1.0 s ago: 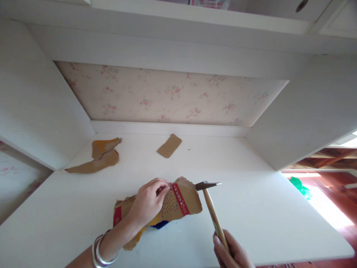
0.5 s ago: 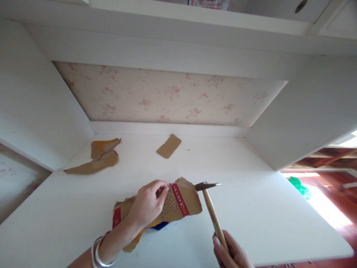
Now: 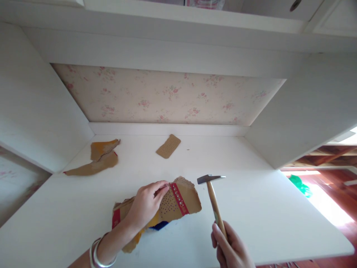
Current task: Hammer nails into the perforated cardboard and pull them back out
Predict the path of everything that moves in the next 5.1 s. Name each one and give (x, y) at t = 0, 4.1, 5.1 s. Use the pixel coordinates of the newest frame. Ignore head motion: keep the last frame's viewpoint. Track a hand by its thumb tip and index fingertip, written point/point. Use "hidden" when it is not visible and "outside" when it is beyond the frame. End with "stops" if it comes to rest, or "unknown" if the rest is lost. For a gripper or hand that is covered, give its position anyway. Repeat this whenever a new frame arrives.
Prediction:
left hand: (168, 188)/(170, 187) (169, 188)/(173, 194) (169, 189)/(171, 196)

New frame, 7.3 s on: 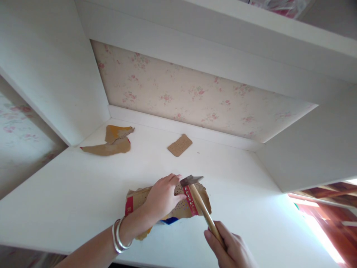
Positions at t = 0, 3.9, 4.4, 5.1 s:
wooden-handled hammer: (201, 204) (220, 187) stops
perforated cardboard with red stripes: (174, 207) (163, 186) (166, 150) (170, 149)
left hand: (184, 195)/(184, 179) (185, 193)/(181, 220) (180, 158)/(180, 158) (180, 156)/(177, 162)
right hand: (205, 229)/(215, 247) (228, 191)/(218, 183) (195, 156)/(189, 157) (186, 160)/(182, 157)

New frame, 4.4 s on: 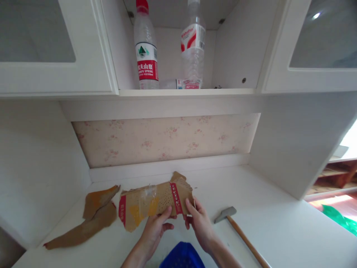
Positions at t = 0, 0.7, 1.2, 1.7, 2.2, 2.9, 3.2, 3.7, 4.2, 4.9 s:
perforated cardboard with red stripes: (155, 203) (162, 198) (162, 202) (162, 202) (163, 202) (163, 203) (161, 204) (160, 202) (160, 202) (157, 203)
left hand: (172, 206)/(174, 207) (174, 203)/(174, 212) (177, 205)/(178, 214) (177, 205)/(176, 215) (177, 206)/(176, 218) (177, 208)/(178, 217) (178, 208)/(182, 215) (177, 207)/(177, 218) (175, 204)/(178, 213) (174, 203)/(175, 209)
right hand: (187, 198)/(183, 201) (181, 206)/(176, 204) (180, 208)/(178, 210) (181, 208)/(177, 208) (180, 214)/(178, 214) (178, 219)/(174, 211) (178, 221)/(175, 207) (179, 215)/(178, 211) (179, 211)/(177, 211) (180, 208)/(177, 207)

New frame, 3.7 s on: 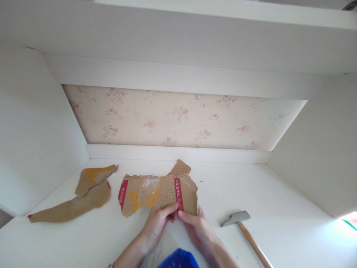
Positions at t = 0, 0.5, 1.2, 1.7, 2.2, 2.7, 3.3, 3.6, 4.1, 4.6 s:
perforated cardboard with red stripes: (158, 194) (157, 194) (154, 194) (155, 193) (154, 193) (155, 193) (153, 194) (148, 197) (157, 199) (140, 193)
left hand: (178, 203)/(176, 215) (175, 198)/(177, 209) (174, 197)/(175, 204) (174, 199)/(176, 206) (174, 198)/(175, 208) (175, 199)/(175, 209) (172, 197)/(173, 209) (171, 196)/(171, 216) (179, 205)/(179, 220) (165, 192)/(165, 205)
right hand: (179, 215)/(178, 209) (179, 209)/(177, 208) (182, 206)/(177, 204) (179, 214)/(176, 211) (178, 214)/(175, 208) (178, 215)/(175, 207) (177, 214)/(176, 203) (186, 204)/(190, 204) (182, 203)/(179, 208) (188, 203)/(185, 207)

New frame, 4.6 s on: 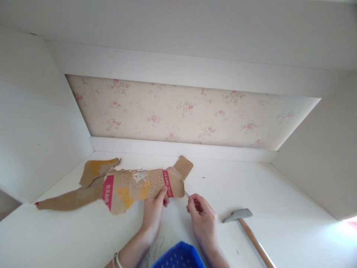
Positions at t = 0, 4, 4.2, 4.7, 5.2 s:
perforated cardboard with red stripes: (143, 186) (169, 192) (168, 192) (154, 189) (160, 191)
left hand: (168, 186)/(168, 199) (181, 198)/(180, 189) (180, 196)/(179, 190) (174, 193)/(175, 198) (184, 201)/(184, 198)
right hand: (191, 199)/(188, 202) (194, 201)/(190, 191) (190, 202)/(185, 196) (194, 199)/(195, 196) (188, 198)/(186, 196)

